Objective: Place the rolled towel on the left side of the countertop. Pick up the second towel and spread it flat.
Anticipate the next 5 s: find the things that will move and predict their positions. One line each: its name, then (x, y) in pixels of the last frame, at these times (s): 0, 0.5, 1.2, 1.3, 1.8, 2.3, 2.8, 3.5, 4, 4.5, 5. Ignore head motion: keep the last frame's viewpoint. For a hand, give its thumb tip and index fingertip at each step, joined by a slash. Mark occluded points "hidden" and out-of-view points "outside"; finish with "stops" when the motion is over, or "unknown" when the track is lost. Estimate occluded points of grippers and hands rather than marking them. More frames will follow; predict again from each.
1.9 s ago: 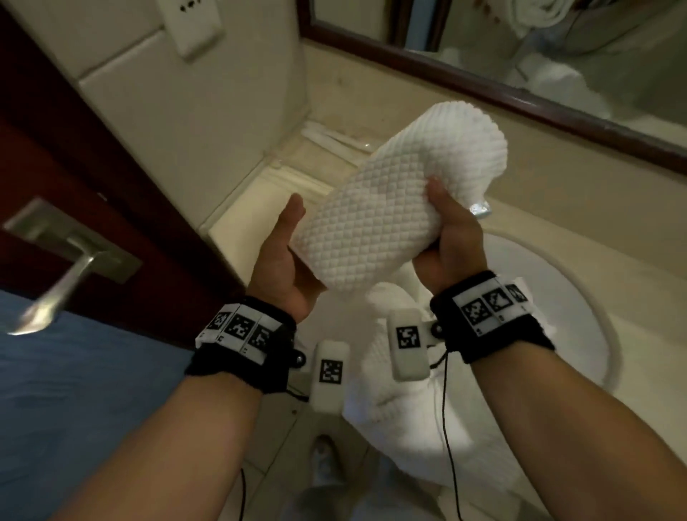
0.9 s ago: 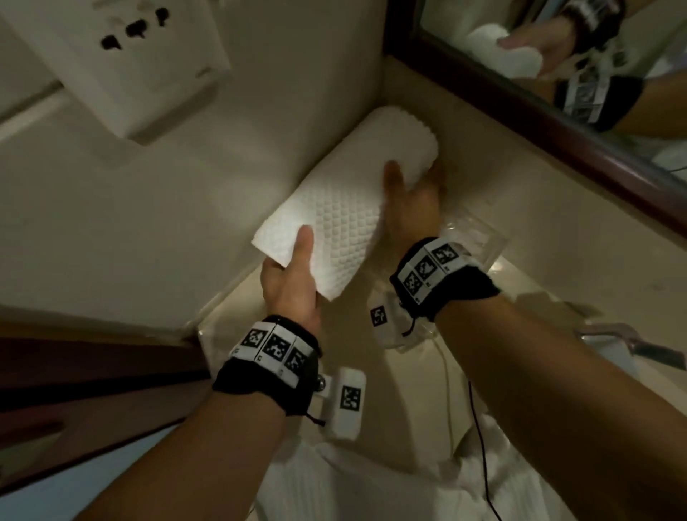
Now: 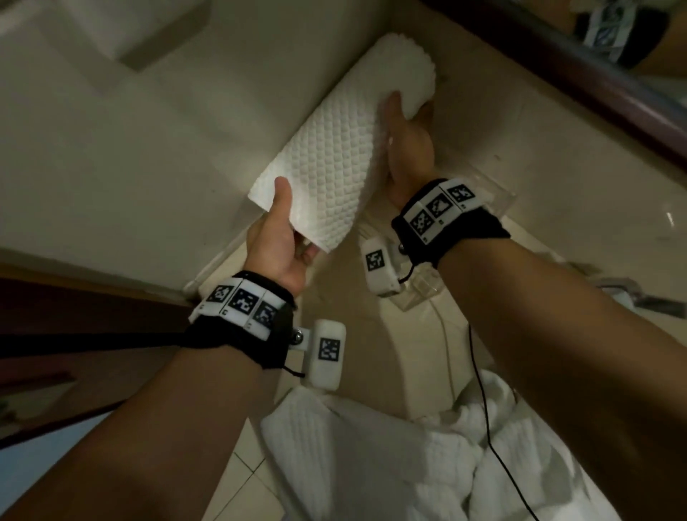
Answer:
rolled white waffle towel: (343, 143) (342, 127) stops
white towel with embossed flower: (526, 467) (526, 467) (526, 467) (526, 467) (436, 487) (430, 489) (450, 490) (527, 502) outside outside outside
left hand: (285, 180)/(305, 190) (328, 264)/(345, 271) (593, 493)/(597, 493) (603, 478)/(605, 480) (570, 399)/(573, 392) (546, 388)/(554, 391) (621, 448)/(653, 482) unknown
right hand: (386, 80)/(415, 105) (577, 219)/(535, 230) outside outside (657, 459)/(650, 462) (629, 456)/(659, 476) outside unknown

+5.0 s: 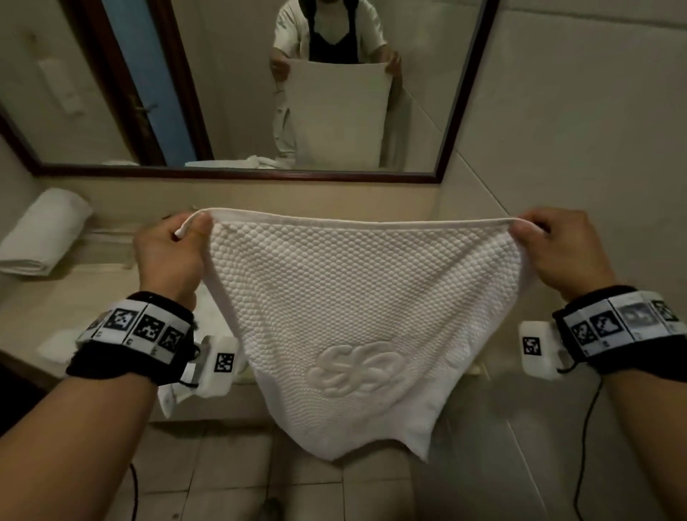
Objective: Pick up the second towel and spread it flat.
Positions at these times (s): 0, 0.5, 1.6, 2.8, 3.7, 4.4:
white towel with embossed flower: (356, 344) (341, 286) (337, 283) (339, 306) (340, 318) (345, 317)
left hand: (205, 212)/(214, 216) (233, 191)/(236, 191) (271, 207)/(273, 213) (275, 228)/(269, 231) (274, 269)/(268, 275) (263, 319)/(261, 312)
right hand: (516, 225)/(507, 230) (463, 202)/(464, 214) (408, 211)/(405, 211) (398, 228)/(405, 227) (404, 276)/(415, 277) (424, 328)/(434, 319)

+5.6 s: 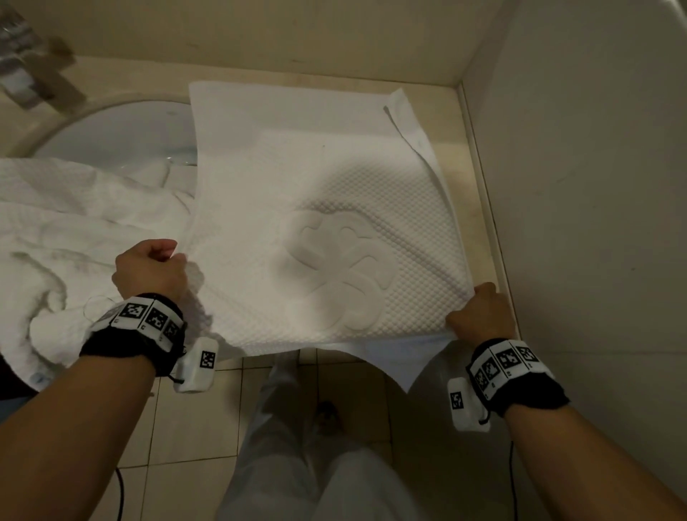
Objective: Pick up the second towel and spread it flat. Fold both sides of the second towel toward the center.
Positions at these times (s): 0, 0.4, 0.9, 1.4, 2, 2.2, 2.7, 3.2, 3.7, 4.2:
white towel with embossed flower: (331, 252) (329, 252) (325, 256) (334, 253) (326, 244) (324, 231) (335, 212) (351, 198) (344, 212) (346, 222)
left hand: (179, 253)/(173, 242) (179, 252)/(172, 242) (176, 252)/(171, 242) (177, 253)/(171, 244) (186, 219)/(182, 215) (206, 167)/(201, 157) (351, 98)/(355, 99) (414, 82)/(416, 92) (398, 90)/(398, 100) (336, 100)/(342, 104)
right hand: (459, 317)/(472, 302) (476, 317)/(471, 321) (483, 310)/(470, 298) (483, 312)/(479, 299) (462, 244)/(459, 238) (436, 183)/(432, 180) (380, 127)/(380, 127) (403, 125)/(408, 112) (412, 126)/(433, 112) (406, 116)/(423, 110)

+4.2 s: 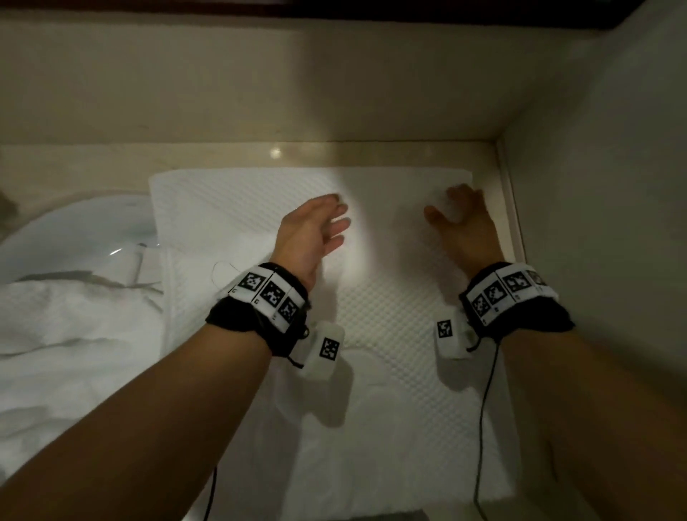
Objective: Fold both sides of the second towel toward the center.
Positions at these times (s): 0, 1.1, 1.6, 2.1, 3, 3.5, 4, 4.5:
white towel with embossed flower: (349, 371) (307, 336) (307, 355) (286, 390) (413, 352) (421, 323) (420, 333) (411, 333)
left hand: (332, 201)/(341, 198) (159, 231)/(165, 218) (182, 291)/(171, 299) (189, 305)/(199, 334) (498, 302)/(507, 326) (495, 291)/(505, 311) (488, 317)/(498, 323) (476, 443)/(465, 421)
right hand: (426, 206)/(449, 187) (153, 201)/(179, 183) (176, 154)/(203, 168) (215, 142)/(221, 175) (487, 157)/(491, 185) (483, 153)/(494, 154) (486, 193)/(507, 176) (437, 342)/(486, 362)

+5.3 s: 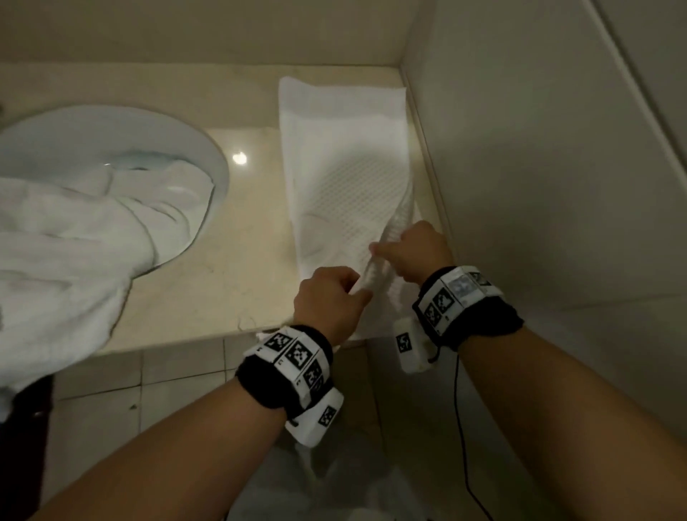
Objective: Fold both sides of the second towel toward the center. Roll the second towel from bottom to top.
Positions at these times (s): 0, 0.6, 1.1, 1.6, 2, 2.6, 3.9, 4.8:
white towel with embossed flower: (349, 215) (357, 236) (365, 232) (361, 230) (355, 227) (357, 242) (355, 295) (357, 308)
left hand: (370, 286)/(364, 296) (409, 338)/(389, 355) (394, 303)/(395, 316) (326, 272)/(336, 274) (305, 269)/(324, 291) (289, 332)/(303, 336) (325, 356)/(313, 338) (337, 377)/(335, 349)
right hand: (363, 242)/(394, 246) (415, 255)/(422, 267) (443, 265)/(440, 272) (445, 298)/(436, 301) (430, 293)/(435, 303) (410, 316)/(415, 327) (393, 375)/(392, 362) (400, 371)/(422, 326)

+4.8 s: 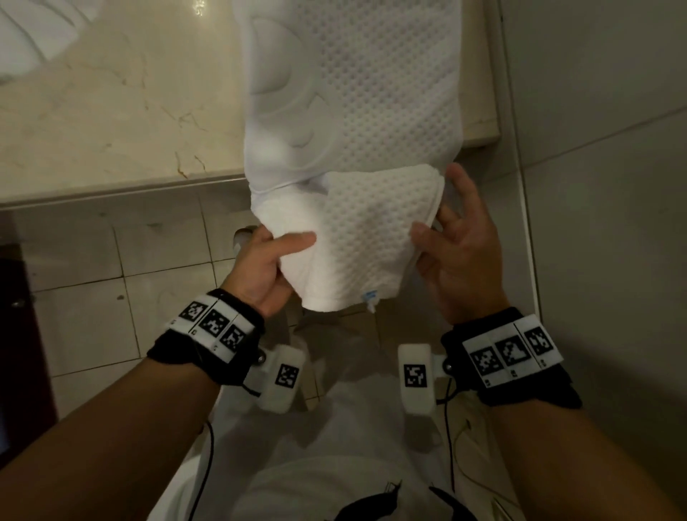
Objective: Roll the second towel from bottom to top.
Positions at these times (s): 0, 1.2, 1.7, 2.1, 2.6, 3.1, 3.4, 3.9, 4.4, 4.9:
white towel with embossed flower: (352, 145) (351, 63) outside outside hidden outside outside outside (366, 3) outside
left hand: (324, 241)/(322, 213) (238, 100)/(230, 58) outside unknown
right hand: (411, 231)/(445, 173) (495, 111)/(505, 91) (567, 43)/outside outside unknown

